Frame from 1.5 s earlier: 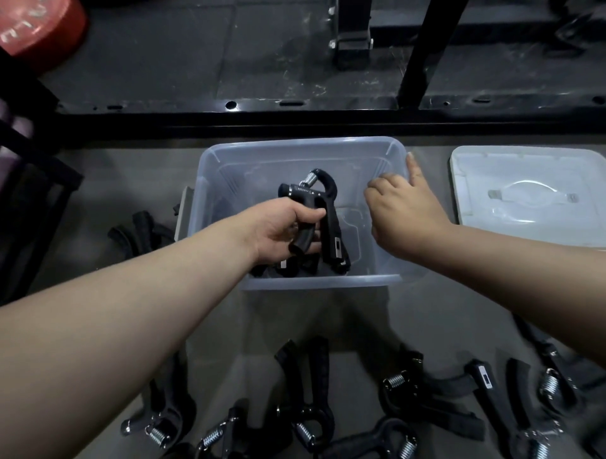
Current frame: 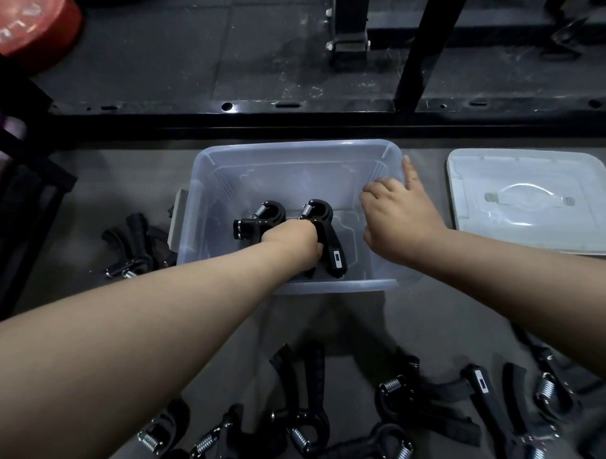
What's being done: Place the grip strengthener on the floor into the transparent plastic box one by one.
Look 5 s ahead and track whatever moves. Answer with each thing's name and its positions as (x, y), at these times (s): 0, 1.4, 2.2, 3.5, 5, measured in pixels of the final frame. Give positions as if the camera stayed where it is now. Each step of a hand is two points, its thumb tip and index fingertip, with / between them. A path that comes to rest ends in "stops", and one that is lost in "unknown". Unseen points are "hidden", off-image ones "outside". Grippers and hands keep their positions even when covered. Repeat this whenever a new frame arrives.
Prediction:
black grip strengthener: (322, 235) (341, 303) stops
black grip strengthener: (303, 399) (306, 405) (350, 441) (297, 263) (278, 273)
left hand: (318, 242)/(305, 247) (290, 416)/(330, 397) outside/(348, 397) (241, 256)/(266, 236) (220, 260)/(226, 224)
right hand: (371, 225)/(373, 208) (402, 276)/(414, 267) (418, 244)/(419, 197) (303, 244)/(294, 257) (285, 286)/(303, 267)

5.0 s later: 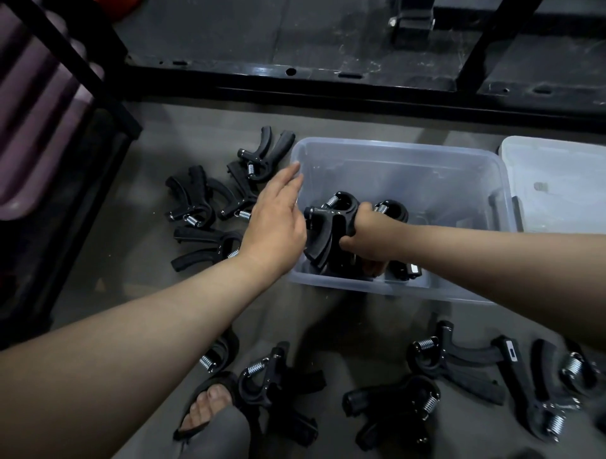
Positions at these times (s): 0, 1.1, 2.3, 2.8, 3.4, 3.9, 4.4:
black grip strengthener: (331, 230) (299, 220) stops
black grip strengthener: (220, 350) (220, 350) (188, 298) (270, 167) (365, 210) (355, 224) (355, 224)
left hand: (292, 205)/(299, 174) (253, 218)/(254, 184) (215, 285)/(196, 278) (274, 202)/(287, 157) (257, 196)/(269, 156) (259, 202)/(265, 161) (260, 203)/(265, 162)
right hand: (341, 240)/(356, 226) (289, 281)/(295, 260) (278, 272)/(296, 268) (304, 200)/(291, 237) (345, 190)/(350, 205) (369, 224)/(378, 202) (362, 228)/(378, 202)

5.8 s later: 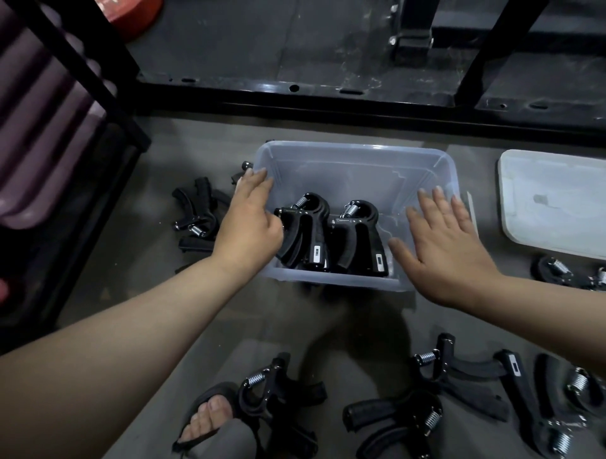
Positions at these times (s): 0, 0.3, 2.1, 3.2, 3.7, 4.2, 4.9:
black grip strengthener: (224, 202) (224, 202) (181, 86) (331, 202) (321, 207) (316, 206) (315, 205)
left hand: (264, 210)/(267, 175) (288, 189)/(288, 150) (181, 61)/(185, 63) (320, 179)/(309, 150) (313, 215)/(305, 213) (272, 198)/(283, 161) (274, 198)/(283, 160)
right hand: (394, 235)/(411, 199) (403, 214)/(428, 181) (405, 214)/(412, 201) (353, 203)/(351, 213) (331, 205)/(342, 201) (333, 216)/(337, 217) (317, 219)/(348, 202)

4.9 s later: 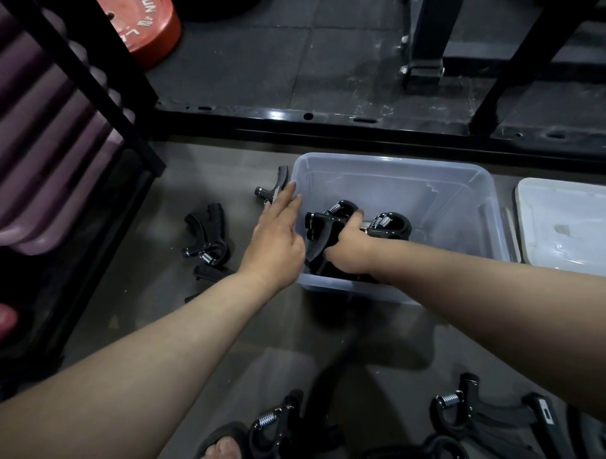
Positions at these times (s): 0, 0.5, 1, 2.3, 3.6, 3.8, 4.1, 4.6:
left hand: (291, 231)/(299, 191) (290, 231)/(300, 192) (291, 232)/(299, 192) (338, 236)/(319, 210) (351, 232)/(354, 238) (346, 234)/(354, 241) (347, 245)/(351, 248) (333, 233)/(342, 239)
right hand: (333, 251)/(364, 233) (331, 263)/(335, 264) (330, 251)/(329, 261) (342, 251)/(335, 252) (328, 264)/(318, 262) (335, 261)/(323, 257) (350, 269)/(332, 264) (335, 247)/(322, 254)

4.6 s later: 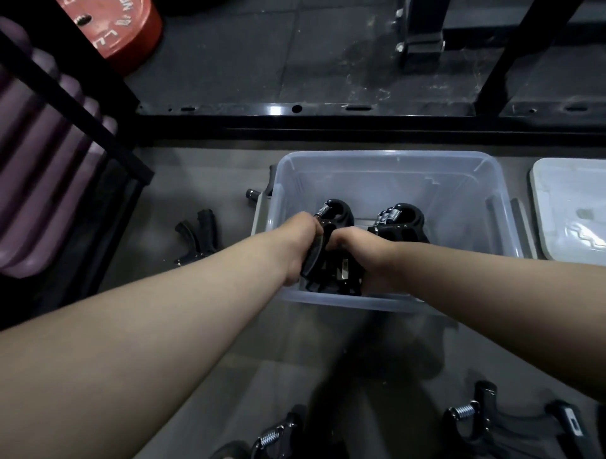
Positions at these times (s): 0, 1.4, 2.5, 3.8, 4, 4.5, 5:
black grip strengthener: (400, 226) (400, 226) (400, 226) (400, 226) (400, 226) (401, 236) (403, 248)
black grip strengthener: (329, 242) (332, 237) (328, 232) (329, 228) (329, 227) (325, 232) (325, 232)
left hand: (326, 239)/(335, 246) (327, 248)/(332, 243) (337, 256)/(337, 250) (347, 232)/(361, 233) (347, 232)/(359, 241) (435, 236)/(426, 243) (395, 236)/(411, 238)
right hand: (329, 254)/(316, 262) (331, 265)/(335, 266) (328, 268)/(322, 265) (340, 237)/(329, 245) (342, 246)/(344, 253) (410, 220)/(402, 244) (387, 220)/(382, 245)

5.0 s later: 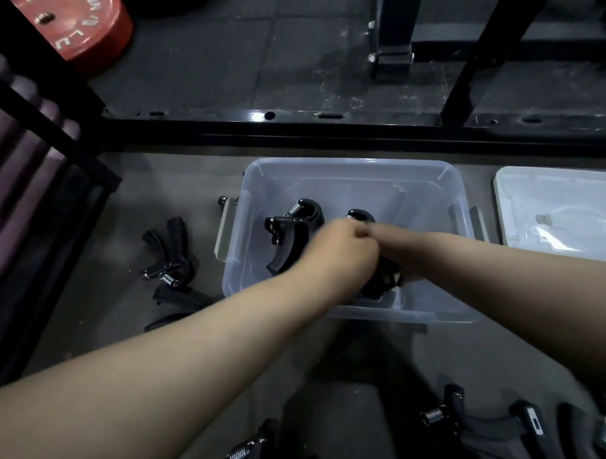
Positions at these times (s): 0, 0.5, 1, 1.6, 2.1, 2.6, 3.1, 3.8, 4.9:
black grip strengthener: (373, 256) (356, 255) (357, 256) (365, 258) stops
black grip strengthener: (228, 201) (228, 201) (228, 201) (228, 201) (228, 201) (228, 201) (236, 195) (158, 205) (291, 259)
left hand: (361, 245)/(377, 246) (253, 231)/(251, 185) (251, 236)/(256, 195) (239, 238)/(248, 200) (248, 250)/(244, 209) (205, 256)/(199, 234) (253, 223)/(245, 202) (173, 194)/(183, 196) (265, 249)/(290, 225)
right hand: (357, 227)/(353, 252) (349, 212)/(342, 239) (364, 225)/(357, 250) (238, 300)/(251, 266) (249, 332)/(250, 278) (216, 272)/(236, 206) (219, 265)/(239, 199) (218, 272)/(236, 204) (313, 235)/(325, 244)

